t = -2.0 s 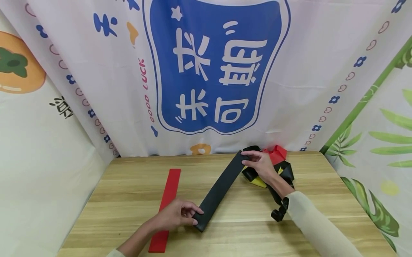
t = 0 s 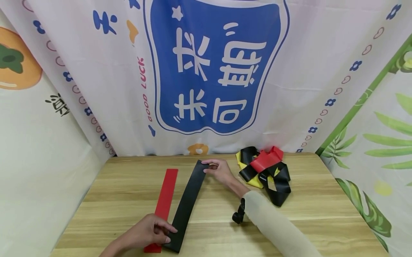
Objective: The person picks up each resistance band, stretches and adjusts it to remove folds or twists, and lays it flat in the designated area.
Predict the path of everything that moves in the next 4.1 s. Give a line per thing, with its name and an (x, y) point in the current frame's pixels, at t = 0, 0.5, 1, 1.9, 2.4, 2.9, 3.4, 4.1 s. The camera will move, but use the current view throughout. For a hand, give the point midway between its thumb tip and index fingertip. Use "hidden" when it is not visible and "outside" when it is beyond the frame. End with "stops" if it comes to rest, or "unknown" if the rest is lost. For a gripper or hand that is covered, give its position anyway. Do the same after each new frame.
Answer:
black resistance band: (187, 203) (184, 205) (182, 206) stops
left hand: (168, 235) (166, 238) (164, 240) (165, 241) (165, 241) (165, 242) (166, 240) (179, 221)
right hand: (197, 166) (192, 168) (188, 168) (183, 170) (182, 170) (182, 171) (186, 172) (194, 169)

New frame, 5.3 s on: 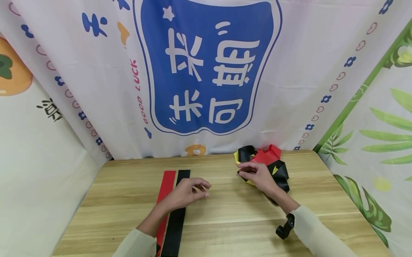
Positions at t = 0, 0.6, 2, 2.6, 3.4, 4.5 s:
black resistance band with white print: (281, 178) (281, 178) (281, 178) (274, 190) stops
left hand: (205, 191) (218, 178) (256, 171) (263, 172) (258, 172) (253, 167)
right hand: (233, 170) (249, 171) (277, 176) (277, 180) stops

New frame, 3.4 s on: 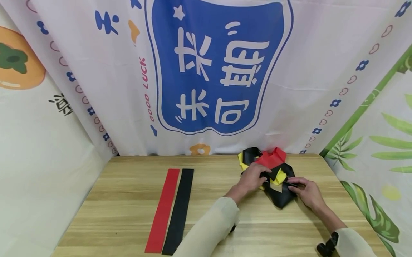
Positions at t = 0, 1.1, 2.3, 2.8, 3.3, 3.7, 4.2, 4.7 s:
black resistance band with white print: (280, 192) (278, 192) (275, 189) (276, 185) (280, 176) stops
left hand: (263, 174) (257, 169) (248, 163) (247, 164) (248, 163) (244, 164) (245, 166) (244, 169)
right hand: (282, 183) (283, 182) (292, 180) (296, 175) (303, 173) (303, 175) (304, 175) (308, 175)

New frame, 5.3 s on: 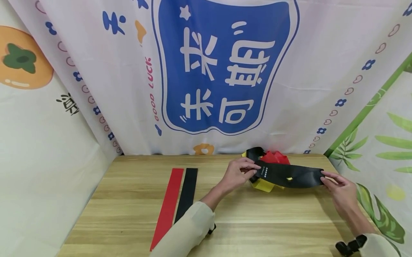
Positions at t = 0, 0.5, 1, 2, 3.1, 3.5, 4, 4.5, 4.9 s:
black resistance band with white print: (290, 175) (291, 173) (287, 173) (270, 174) (251, 174) (247, 175) (241, 175) (235, 179) (232, 183)
left hand: (252, 169) (253, 170) (247, 169) (230, 173) (209, 174) (206, 178) (202, 181) (198, 190) (196, 199)
right hand: (314, 175) (316, 175) (316, 175) (300, 173) (283, 171) (278, 169) (272, 164) (265, 162) (257, 161)

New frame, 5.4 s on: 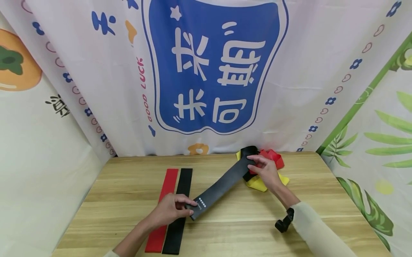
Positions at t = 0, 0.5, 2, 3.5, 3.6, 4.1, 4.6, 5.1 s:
black resistance band with white print: (221, 186) (216, 190) (208, 198) (197, 206) stops
left hand: (190, 208) (188, 215) (190, 233) (187, 240) stops
right hand: (242, 161) (234, 160) (212, 162) (197, 169) stops

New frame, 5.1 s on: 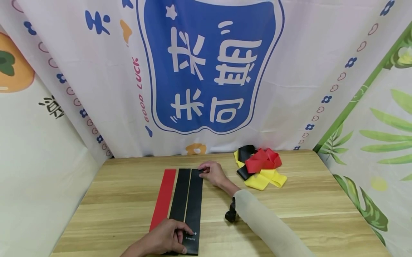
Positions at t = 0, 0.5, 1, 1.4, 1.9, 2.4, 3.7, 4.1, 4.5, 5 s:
yellow resistance band: (266, 179) (266, 179) (266, 179) (266, 179) (266, 179) (266, 179) (266, 179) (260, 181) (260, 183) (253, 183)
left hand: (185, 243) (188, 239) (192, 227) (199, 213) (208, 197) (225, 188) (245, 185) (248, 189) (245, 189) (236, 184)
right hand: (193, 172) (195, 170) (205, 168) (218, 168) (238, 169) (259, 170) (263, 174) (261, 177) (260, 178) (252, 178)

